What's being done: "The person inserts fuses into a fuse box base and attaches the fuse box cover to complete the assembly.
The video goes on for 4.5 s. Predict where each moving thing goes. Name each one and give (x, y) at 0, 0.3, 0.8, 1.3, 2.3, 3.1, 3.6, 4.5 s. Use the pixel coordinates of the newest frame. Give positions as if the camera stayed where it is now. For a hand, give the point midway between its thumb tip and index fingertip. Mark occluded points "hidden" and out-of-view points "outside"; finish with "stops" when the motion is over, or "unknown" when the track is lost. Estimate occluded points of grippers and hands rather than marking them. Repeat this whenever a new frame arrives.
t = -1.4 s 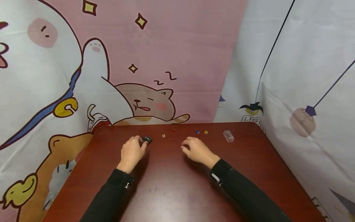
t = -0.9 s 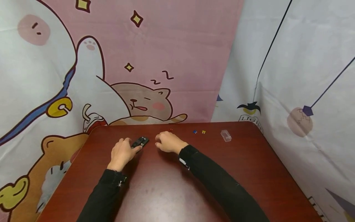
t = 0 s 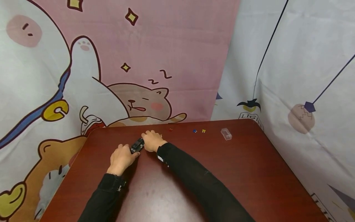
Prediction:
black fuse box base: (137, 146) (137, 146) (140, 147) (152, 146) (180, 150) stops
left hand: (131, 154) (132, 154) (132, 153) (144, 150) (173, 153) stops
right hand: (141, 141) (141, 141) (144, 147) (158, 146) (186, 153) (187, 154) (186, 154) (193, 138)

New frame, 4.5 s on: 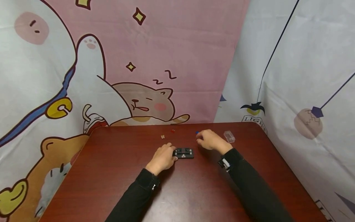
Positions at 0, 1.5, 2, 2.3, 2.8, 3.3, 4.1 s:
yellow blade fuse: hidden (205, 134) (205, 135) (199, 138) (189, 144) (186, 148) (186, 148)
right hand: (196, 140) (206, 134) (205, 133) (202, 134) (188, 143) (185, 148) (185, 149)

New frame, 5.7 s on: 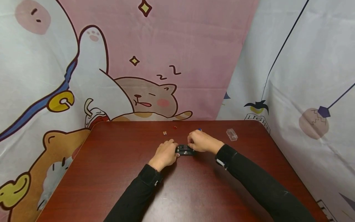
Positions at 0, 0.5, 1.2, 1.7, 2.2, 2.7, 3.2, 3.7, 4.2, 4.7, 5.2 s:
blue blade fuse: (200, 129) (200, 129) (200, 129) (200, 129) (199, 130) (199, 129) (199, 130) (200, 130) (199, 131) (198, 132) (194, 139)
right hand: (188, 147) (188, 147) (196, 135) (202, 129) (200, 128) (199, 129) (199, 130) (201, 130) (200, 130) (198, 133) (193, 139)

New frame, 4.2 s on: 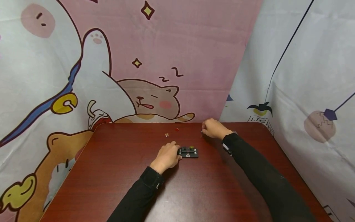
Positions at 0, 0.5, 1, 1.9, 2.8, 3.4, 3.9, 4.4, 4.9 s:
blue blade fuse: (202, 133) (200, 134) (196, 141) (192, 149) hidden hidden hidden hidden (192, 150)
right hand: (203, 132) (200, 135) (195, 141) (191, 150) (191, 152) (192, 152) (191, 152) (191, 150) (192, 148)

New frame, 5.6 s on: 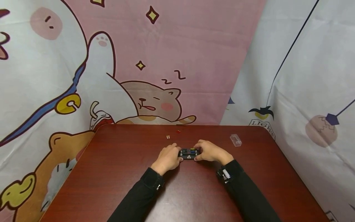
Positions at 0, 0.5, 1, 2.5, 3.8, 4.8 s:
pale orange blade fuse: (168, 137) (168, 137) (168, 137) (169, 137) (174, 138) (186, 147)
left hand: (181, 157) (182, 156) (174, 147) (167, 137) (172, 139) (185, 147)

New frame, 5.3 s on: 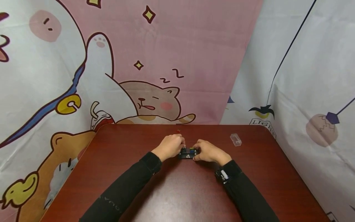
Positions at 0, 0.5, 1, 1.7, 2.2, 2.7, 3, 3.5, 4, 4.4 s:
left hand: (184, 148) (184, 148) (184, 149) (184, 149) (184, 149) (185, 149) (185, 149) (184, 149) (182, 146) (177, 140)

